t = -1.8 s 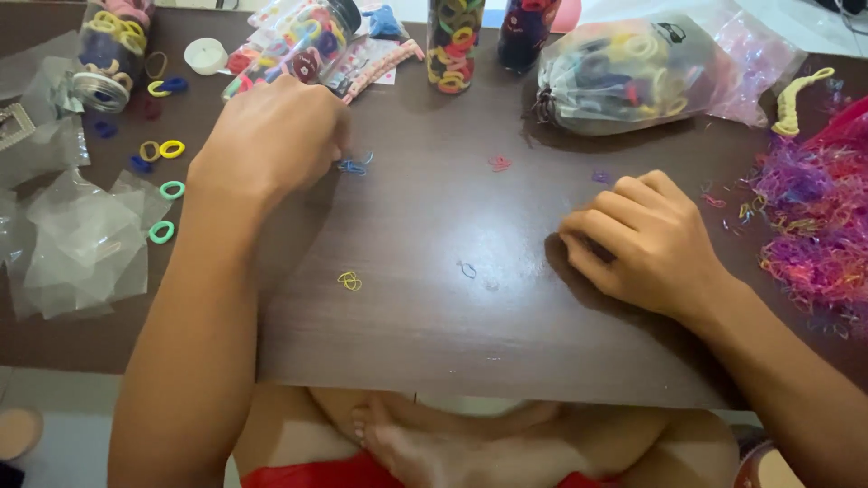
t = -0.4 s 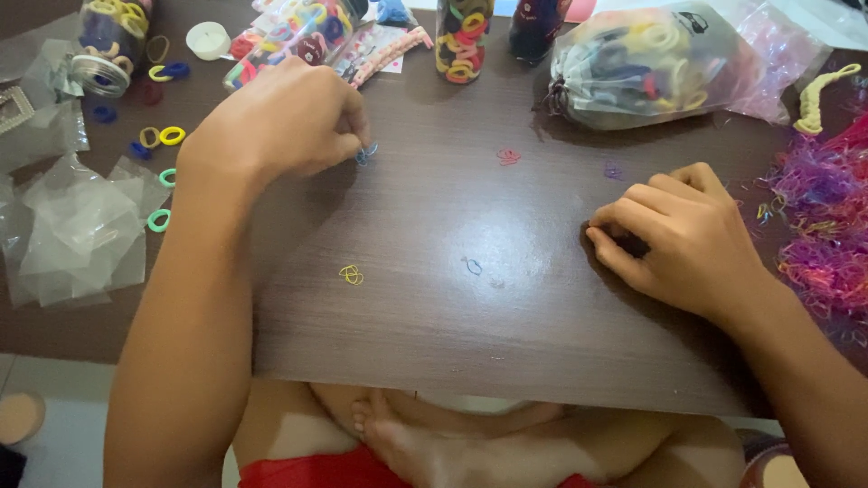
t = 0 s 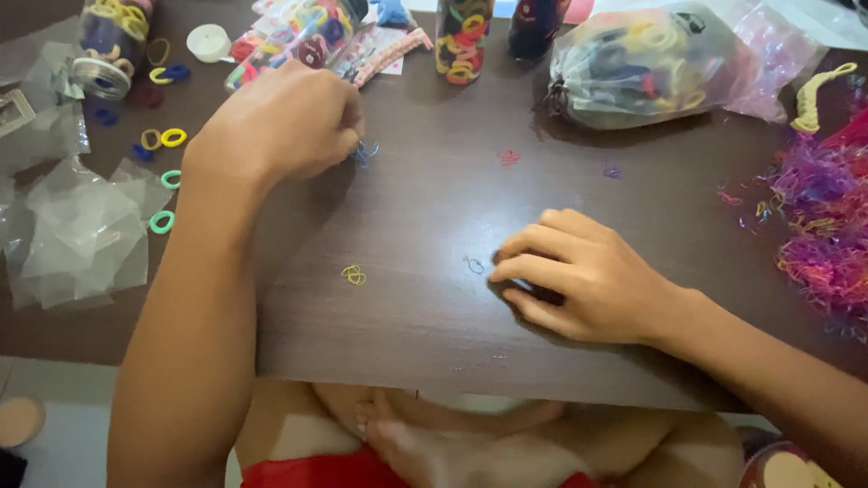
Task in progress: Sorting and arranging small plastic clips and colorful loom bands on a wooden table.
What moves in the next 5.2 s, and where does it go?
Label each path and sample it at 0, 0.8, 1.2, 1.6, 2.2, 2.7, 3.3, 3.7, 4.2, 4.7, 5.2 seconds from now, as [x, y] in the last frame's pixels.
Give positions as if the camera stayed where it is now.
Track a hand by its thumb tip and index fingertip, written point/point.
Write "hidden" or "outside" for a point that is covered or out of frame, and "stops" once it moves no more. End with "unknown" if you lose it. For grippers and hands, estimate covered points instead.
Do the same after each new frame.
blue loom band: [473, 266] [391, 163] [378, 155] [379, 151] [379, 151] hidden hidden hidden hidden hidden hidden
bunch of blue loom bands: [365, 152] [368, 157] [344, 150] [340, 155] hidden hidden hidden hidden hidden hidden hidden
pink loom band: hidden hidden hidden hidden hidden hidden [726, 196] [726, 196] [666, 240] [599, 289] [593, 310]
left hand: [329, 138]/[338, 139] [340, 143]/[333, 129] [330, 131]/[331, 124] [302, 137]/[314, 129] [337, 136]/[335, 136] [404, 142]/[347, 119] [391, 126]/[354, 118] [345, 131]/[345, 110] [364, 126]/[357, 97] [367, 124]/[363, 100] [460, 158]/[462, 148]
right hand: [510, 288]/[500, 279] [417, 222]/[393, 171] [418, 223]/[386, 151] [420, 216]/[389, 138] [418, 214]/[390, 137] [429, 193]/[430, 171] [710, 60]/[708, 50] [751, 199]/[768, 187] [752, 212]/[745, 202] [622, 296]/[619, 291] [615, 314]/[610, 314]

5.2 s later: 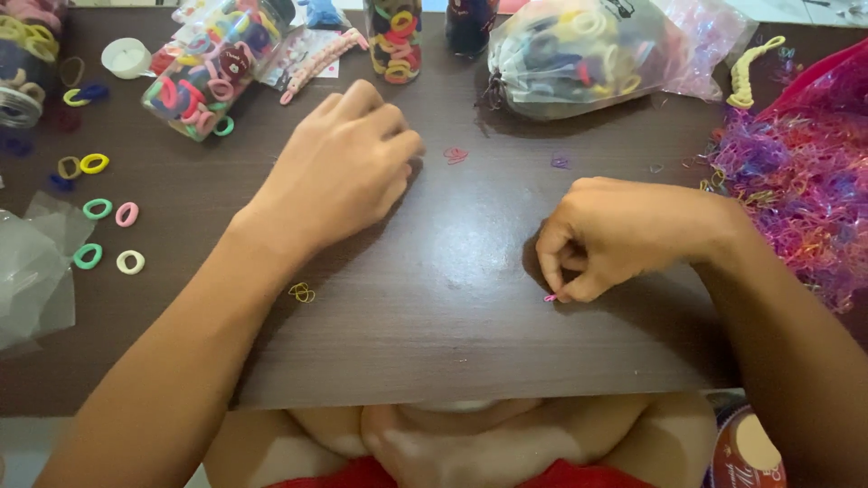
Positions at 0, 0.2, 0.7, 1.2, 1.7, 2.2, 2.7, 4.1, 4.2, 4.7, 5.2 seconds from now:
pink loom band: hidden hidden hidden hidden hidden hidden [630, 192] [582, 231] [579, 230] [577, 234] [591, 246]
left hand: [405, 155]/[406, 145] [412, 166]/[417, 154] [410, 162]/[415, 143] [412, 163]/[417, 146] [415, 168]/[421, 147] [415, 168]/[420, 150] [421, 176]/[430, 158] [452, 195]/[462, 179] [452, 195]/[462, 180] [447, 195]/[456, 182] [442, 196]/[452, 179]
right hand: [574, 299]/[569, 299] [573, 307]/[566, 301] [769, 142]/[771, 132] [761, 159]/[761, 149] [726, 192]/[741, 163] [710, 173]/[719, 160] [657, 180]/[658, 161] [595, 236]/[590, 231] [596, 238]/[589, 231] [605, 244]/[596, 234] [629, 252]/[561, 242]

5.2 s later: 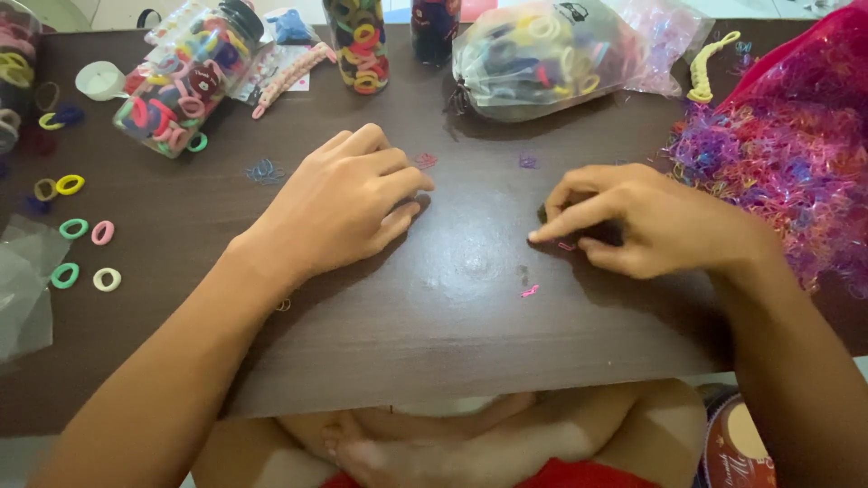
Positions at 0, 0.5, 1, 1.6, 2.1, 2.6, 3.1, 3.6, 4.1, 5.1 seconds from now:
pink loom band: [563, 245] [560, 242] [539, 294] [530, 293] stops
right hand: [600, 250]/[534, 243] [583, 262]/[552, 239] [559, 304]/[540, 292] [738, 121]/[741, 114] [725, 133]/[737, 116] [722, 125]/[722, 118] [628, 239]/[608, 217] [624, 249]/[613, 239] [658, 190]/[648, 175] [696, 152]/[694, 133]

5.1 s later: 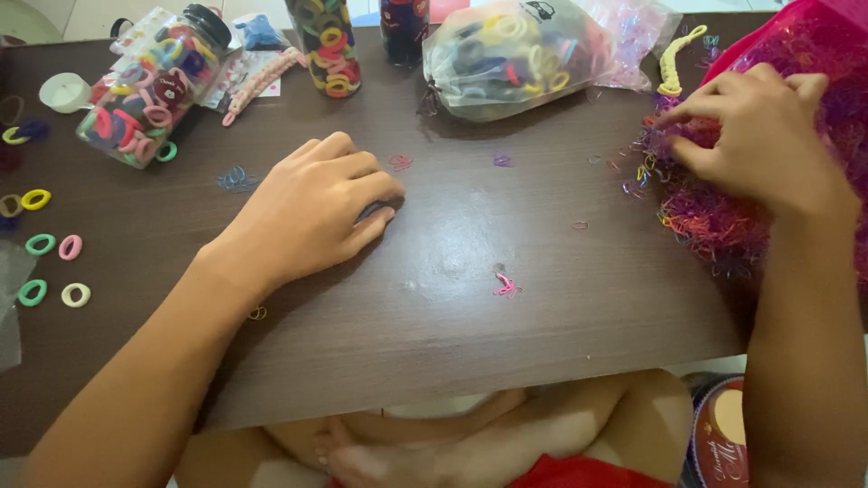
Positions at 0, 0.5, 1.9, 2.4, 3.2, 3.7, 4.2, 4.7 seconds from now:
pink loom band: [650, 122] [648, 124] [612, 167] [537, 267] [494, 295] stops
right hand: [671, 144]/[668, 125] [659, 138]/[667, 129] [627, 162]/[622, 152] [544, 265]/[537, 257] [602, 175]/[596, 180] [668, 138]/[668, 133] [649, 147]/[656, 141] [648, 137]/[641, 139]

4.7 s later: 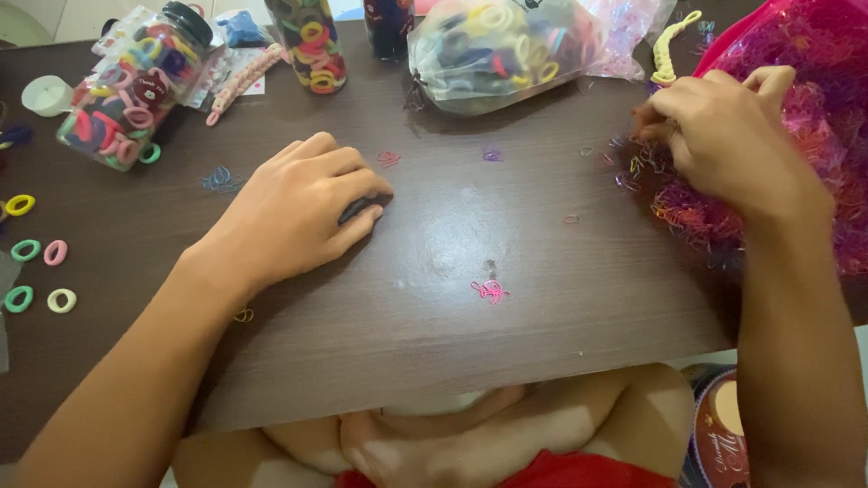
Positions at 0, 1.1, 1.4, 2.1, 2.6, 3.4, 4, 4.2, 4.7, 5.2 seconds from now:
left hand: [373, 208]/[380, 193] [242, 66]/[233, 51] [369, 177]/[376, 151] [376, 189]/[387, 146] stops
right hand: [645, 125]/[638, 127] [486, 306]/[471, 295] [503, 273]/[481, 243] [653, 143]/[650, 125] [594, 236]/[584, 206] [624, 150]/[622, 133] [626, 159]/[627, 144] [625, 133]/[634, 122] [624, 114]/[632, 109] [623, 114]/[644, 104]

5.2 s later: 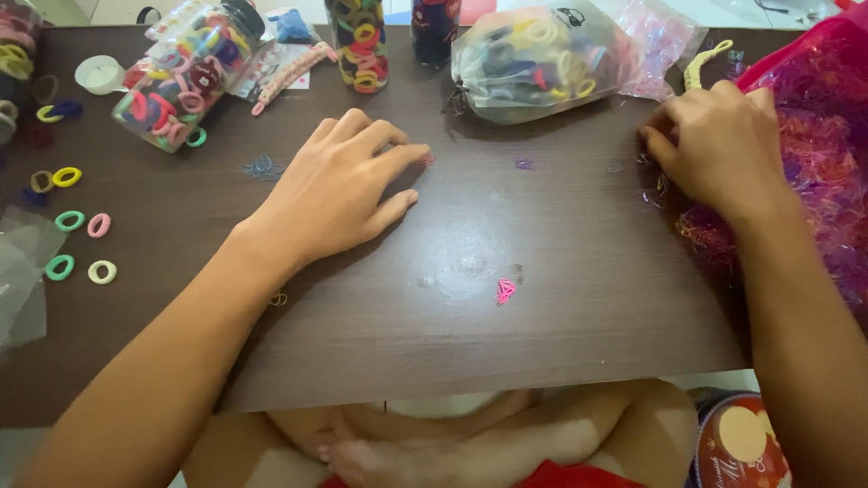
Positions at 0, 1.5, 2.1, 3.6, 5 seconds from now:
purple loom band: [650, 198] [650, 198] [636, 207] [583, 210] [531, 164]
left hand: [410, 190]/[421, 148] [427, 201]/[427, 172] stops
right hand: [646, 131]/[666, 123] [686, 155]/[665, 150] [659, 210]/[662, 198] [709, 180]/[681, 176] [566, 191]/[550, 176]

